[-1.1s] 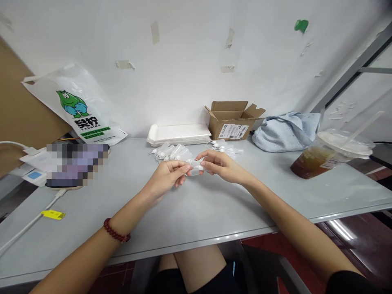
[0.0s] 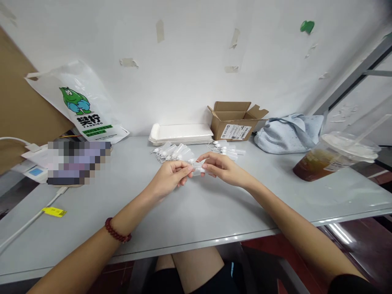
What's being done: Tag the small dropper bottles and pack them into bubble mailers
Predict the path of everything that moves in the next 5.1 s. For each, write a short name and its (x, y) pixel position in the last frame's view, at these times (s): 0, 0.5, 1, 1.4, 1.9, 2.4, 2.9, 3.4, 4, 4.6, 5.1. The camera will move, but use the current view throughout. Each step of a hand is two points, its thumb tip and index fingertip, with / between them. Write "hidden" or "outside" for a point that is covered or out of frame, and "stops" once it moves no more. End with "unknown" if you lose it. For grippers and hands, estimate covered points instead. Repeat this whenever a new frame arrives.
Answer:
small clear dropper bottle with white cap: (240, 171) (240, 171) (240, 171) (239, 171) (239, 170) (239, 170) (232, 167) (207, 171) (208, 167) (208, 169) (206, 172)
left hand: (195, 167)/(191, 177) (197, 171)/(193, 180) (197, 169)/(193, 176) (194, 169)/(190, 178) (192, 167)/(188, 172) (177, 156)/(177, 161) (182, 158)/(183, 158) (189, 160)/(191, 165) (193, 164)/(196, 171) (194, 166)/(197, 174) (196, 172)/(197, 181)
right hand: (202, 166)/(197, 164) (199, 169)/(195, 163) (201, 166)/(196, 162) (202, 166)/(198, 161) (204, 166)/(203, 155) (235, 167)/(246, 170) (232, 172)/(236, 171) (206, 177)/(208, 182) (207, 166)/(211, 176) (208, 168)/(212, 177) (205, 173)/(210, 181)

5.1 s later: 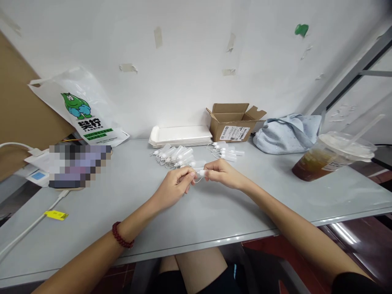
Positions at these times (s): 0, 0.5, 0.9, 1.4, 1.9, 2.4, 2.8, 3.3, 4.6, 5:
small clear dropper bottle with white cap: (205, 173) (204, 174) (206, 172) (203, 177) (204, 171) (198, 165) (198, 165) (198, 165) hidden hidden
small clear dropper bottle with white cap: (230, 157) (230, 157) (230, 157) (230, 157) (230, 157) (230, 157) (230, 157) (228, 158) (211, 170) (209, 171)
left hand: (196, 173)/(196, 182) (196, 174)/(196, 185) (199, 175)/(199, 172) (195, 177)/(193, 182) (190, 167)/(191, 174) (186, 169)/(186, 175) (182, 166)/(180, 174) (184, 168)/(175, 178) (194, 169)/(192, 176) (193, 167)/(192, 173)
right hand: (204, 174)/(209, 182) (204, 176)/(210, 182) (206, 174)/(214, 179) (201, 179)/(211, 183) (203, 173)/(208, 181) (214, 149)/(217, 162) (231, 154)/(229, 155) (225, 161)/(227, 162) (206, 163)/(208, 178) (202, 165)/(203, 179)

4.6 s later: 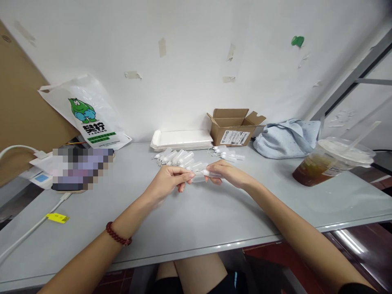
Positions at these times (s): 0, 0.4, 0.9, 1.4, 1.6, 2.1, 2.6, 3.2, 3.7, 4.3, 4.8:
small clear dropper bottle with white cap: (212, 174) (209, 175) (210, 175) (208, 175) (208, 175) (207, 175) (208, 175) (208, 175) (206, 177) (200, 172) (201, 174)
left hand: (195, 173)/(193, 180) (194, 170)/(193, 177) (194, 170)/(191, 176) (194, 170)/(190, 177) (194, 171)/(191, 178) (193, 170)/(189, 178) (193, 169)/(191, 176) (194, 170)/(191, 178) (195, 172)/(193, 179) (189, 165)/(188, 176) (193, 171)/(190, 182)
right hand: (207, 167)/(208, 182) (203, 169)/(204, 183) (202, 168)/(204, 183) (202, 168)/(203, 183) (202, 168)/(203, 183) (202, 169)/(203, 185) (203, 167)/(204, 183) (202, 168)/(203, 184) (200, 170)/(201, 183) (198, 172)/(200, 180) (198, 175)/(201, 182)

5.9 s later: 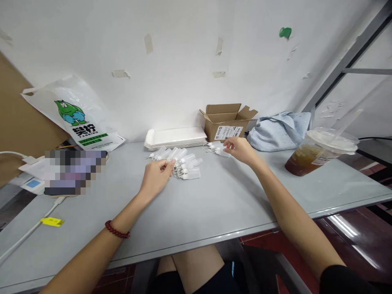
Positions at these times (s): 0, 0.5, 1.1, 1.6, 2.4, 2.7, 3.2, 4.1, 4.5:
small clear dropper bottle with white cap: (223, 153) (220, 156) (205, 157) (201, 163) (200, 165) (200, 166) (200, 166) (196, 172) (196, 173)
left hand: (177, 161)/(173, 173) (188, 171)/(180, 185) (187, 166)/(187, 173) (188, 165)/(187, 174) (189, 167)/(187, 176) (188, 167)/(186, 176) (188, 167)/(187, 176) (189, 174)/(185, 183) (190, 168)/(187, 181)
right hand: (225, 150)/(224, 149) (219, 159)/(218, 157) (207, 153)/(205, 158) (201, 158)/(200, 165) (199, 160)/(198, 166) (199, 160)/(198, 167) (199, 160)/(198, 167) (194, 168)/(194, 173) (192, 166)/(196, 174)

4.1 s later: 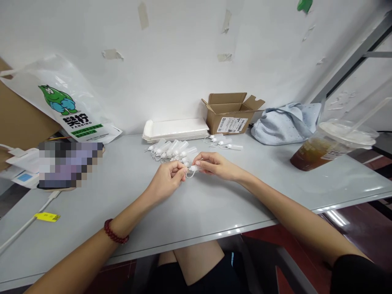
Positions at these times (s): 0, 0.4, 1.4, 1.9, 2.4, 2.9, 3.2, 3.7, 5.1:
small clear dropper bottle with white cap: (198, 167) (198, 168) (195, 169) (194, 160) (194, 163) (194, 163) (194, 163) hidden hidden
small clear dropper bottle with white cap: (235, 147) (235, 147) (235, 147) (235, 147) (235, 147) (235, 147) (235, 147) (199, 143) (201, 157)
left hand: (190, 169)/(186, 178) (191, 163)/(188, 176) (192, 169)/(186, 179) (184, 161)/(180, 170) (183, 162)/(180, 168) (180, 159)/(174, 172) (183, 162)/(174, 175) (186, 163)/(184, 160) (185, 160)/(187, 167)
right hand: (196, 162)/(195, 168) (194, 160)/(197, 168) (192, 163)/(194, 171) (201, 155)/(204, 156) (201, 161)/(203, 157) (231, 145)/(229, 143) (236, 150)/(234, 147) (210, 144)/(207, 149) (199, 151)/(205, 161)

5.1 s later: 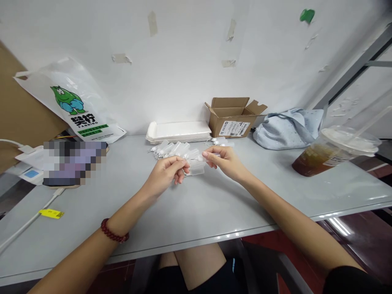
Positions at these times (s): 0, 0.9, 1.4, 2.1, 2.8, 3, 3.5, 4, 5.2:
small clear dropper bottle with white cap: (206, 158) (208, 159) (209, 162) (206, 163) (205, 160) (203, 161) (196, 165) (197, 163) (147, 130)
left hand: (187, 161)/(189, 168) (187, 165)/(190, 172) (190, 167)/(190, 177) (188, 166)/(190, 173) (188, 165)/(192, 172) (189, 167)/(191, 176) (188, 173)/(189, 180) (186, 166)/(189, 175) (148, 141)/(149, 144)
right hand: (202, 152)/(206, 163) (202, 154)/(209, 167) (201, 156)/(206, 166) (199, 159)/(202, 167) (200, 157)/(204, 167) (198, 158)/(203, 168) (196, 162)/(200, 171) (195, 164)/(197, 168) (215, 147)/(216, 148)

